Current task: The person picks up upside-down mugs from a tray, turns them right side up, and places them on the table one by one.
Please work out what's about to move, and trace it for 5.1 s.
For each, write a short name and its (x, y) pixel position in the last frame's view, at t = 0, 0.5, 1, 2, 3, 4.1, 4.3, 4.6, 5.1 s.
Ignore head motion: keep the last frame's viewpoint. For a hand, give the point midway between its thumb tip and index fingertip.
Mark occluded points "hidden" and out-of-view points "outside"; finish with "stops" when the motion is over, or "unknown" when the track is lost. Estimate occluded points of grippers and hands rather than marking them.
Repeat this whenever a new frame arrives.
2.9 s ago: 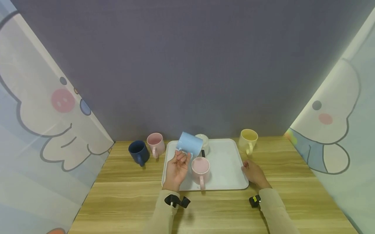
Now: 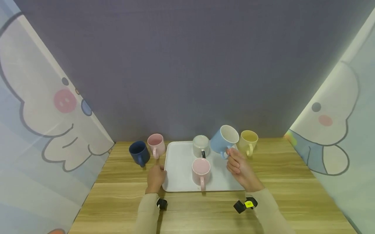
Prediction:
light blue mug: (224, 140) (253, 152) (270, 153) (265, 152) stops
white mug with black handle: (201, 146) (201, 146) (201, 146) (201, 146) (201, 146) (203, 147) (205, 147) (208, 144) (211, 138)
right hand: (231, 155) (259, 166) (273, 164) (268, 163) (208, 154) (208, 156) (211, 155) (213, 153) (216, 148)

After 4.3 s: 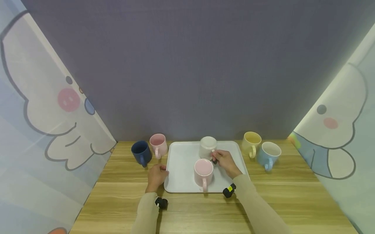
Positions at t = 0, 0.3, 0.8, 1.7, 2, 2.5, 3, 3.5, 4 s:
white mug with black handle: (208, 148) (211, 145) (214, 139) (211, 137) (212, 136) (212, 136) (211, 135) (207, 135) (205, 135)
left hand: (164, 174) (164, 174) (164, 174) (164, 174) (164, 174) (165, 174) (184, 160) (199, 151) (201, 151)
right hand: (213, 156) (216, 154) (219, 149) (222, 147) (224, 146) (222, 147) (218, 147) (214, 148) (214, 148)

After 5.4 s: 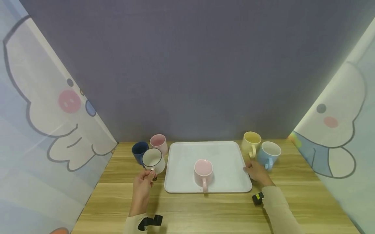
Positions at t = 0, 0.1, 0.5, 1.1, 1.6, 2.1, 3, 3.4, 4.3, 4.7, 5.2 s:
light pink mug: (203, 173) (203, 173) (203, 173) (203, 173) (203, 173) (203, 173) (204, 170) (204, 169) (202, 157) (200, 150) (202, 149)
left hand: (152, 175) (151, 176) (151, 178) (151, 178) (159, 171) (201, 186) (207, 185) (206, 183) (200, 170) (199, 162) (195, 162)

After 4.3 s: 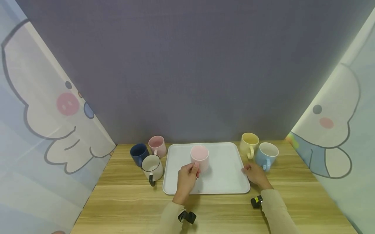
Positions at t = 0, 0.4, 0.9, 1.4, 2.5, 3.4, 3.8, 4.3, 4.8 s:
light pink mug: (200, 159) (198, 151) (200, 150) (200, 148) (199, 148) (202, 147) (204, 147) (216, 147) (236, 151)
left hand: (199, 171) (197, 164) (194, 163) (190, 161) (190, 161) (195, 162) (199, 165) (173, 173) (164, 183)
right hand: (247, 173) (247, 173) (247, 173) (246, 173) (218, 167) (210, 162) (212, 161) (220, 162) (241, 165)

